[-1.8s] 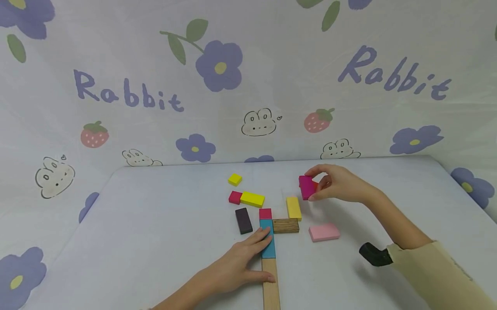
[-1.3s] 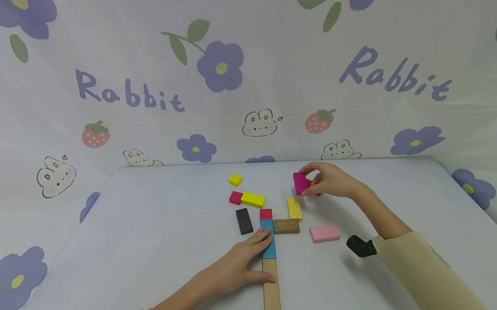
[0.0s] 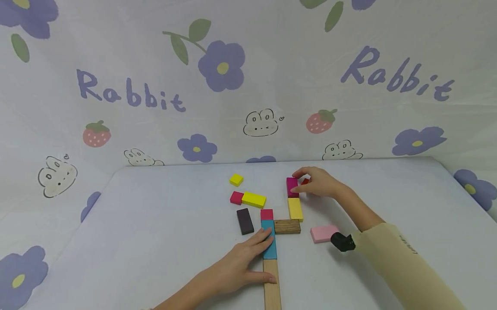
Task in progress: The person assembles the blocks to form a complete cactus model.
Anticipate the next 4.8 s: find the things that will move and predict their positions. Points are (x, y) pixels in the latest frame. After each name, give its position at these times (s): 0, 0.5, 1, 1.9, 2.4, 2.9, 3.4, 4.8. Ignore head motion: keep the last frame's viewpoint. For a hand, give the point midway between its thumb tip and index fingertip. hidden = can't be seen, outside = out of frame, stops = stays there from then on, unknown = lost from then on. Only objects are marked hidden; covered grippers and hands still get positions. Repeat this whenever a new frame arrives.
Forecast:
bright yellow rectangular block: (254, 200) (254, 200) (254, 200) (254, 200) (254, 200) (254, 200) (251, 200) (240, 204)
small crimson square block: (236, 198) (236, 198) (236, 198) (236, 198) (236, 198) (236, 198) (233, 198) (226, 196)
right hand: (292, 181) (292, 182) (292, 183) (291, 184) (286, 178) (269, 181) (266, 181) (258, 185)

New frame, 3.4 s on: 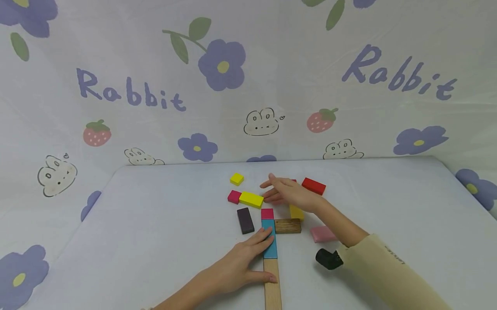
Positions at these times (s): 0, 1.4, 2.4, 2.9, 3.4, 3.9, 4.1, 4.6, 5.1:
bright yellow rectangular block: (252, 200) (240, 204) stops
right hand: (267, 180) (258, 184) (294, 182) (313, 192) (321, 205) (325, 213) (327, 218) (326, 228) (324, 233)

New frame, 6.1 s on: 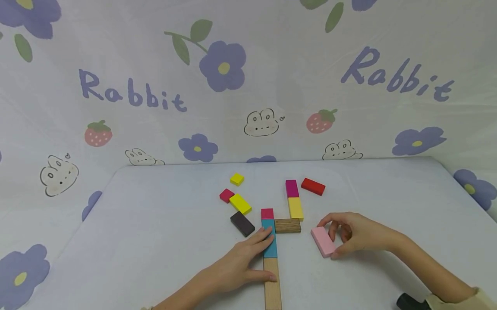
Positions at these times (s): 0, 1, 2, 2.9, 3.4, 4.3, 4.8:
light pink rectangular block: (323, 241) (303, 218) (284, 198) (271, 192) (267, 195) stops
right hand: (321, 233) (304, 212) (287, 195) (274, 190) (271, 191) (267, 186) (266, 189)

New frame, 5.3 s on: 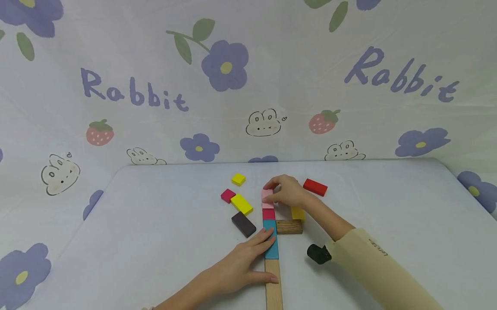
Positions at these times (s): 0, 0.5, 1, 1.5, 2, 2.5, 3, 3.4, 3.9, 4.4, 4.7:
right hand: (267, 190) (267, 190) (266, 191) (270, 187) (286, 177) (302, 171) (309, 178) (308, 184) stops

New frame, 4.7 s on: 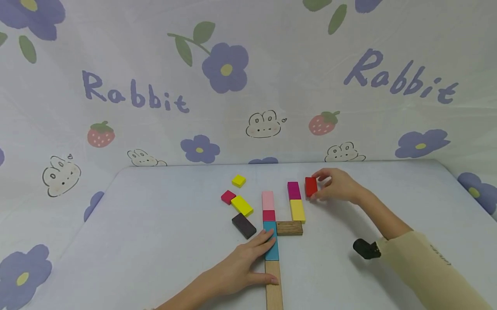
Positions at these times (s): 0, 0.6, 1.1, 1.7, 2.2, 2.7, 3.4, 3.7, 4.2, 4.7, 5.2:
red rectangular block: (311, 188) (305, 181) (297, 179) (285, 177) (274, 178) (270, 178) (268, 179) stops
right hand: (310, 185) (304, 180) (297, 177) (286, 175) (277, 175) (272, 176) (270, 176) (270, 174) (267, 176) stops

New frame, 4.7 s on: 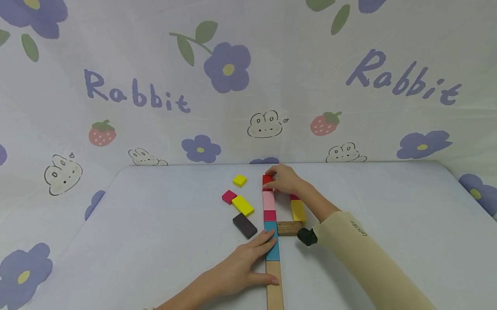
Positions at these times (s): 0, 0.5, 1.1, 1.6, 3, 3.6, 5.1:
small yellow square block: (240, 181) (240, 181) (240, 181) (240, 181) (240, 181) (239, 180) (256, 170)
right hand: (268, 178) (267, 178) (267, 178) (266, 176) (249, 178) (247, 181) (262, 169)

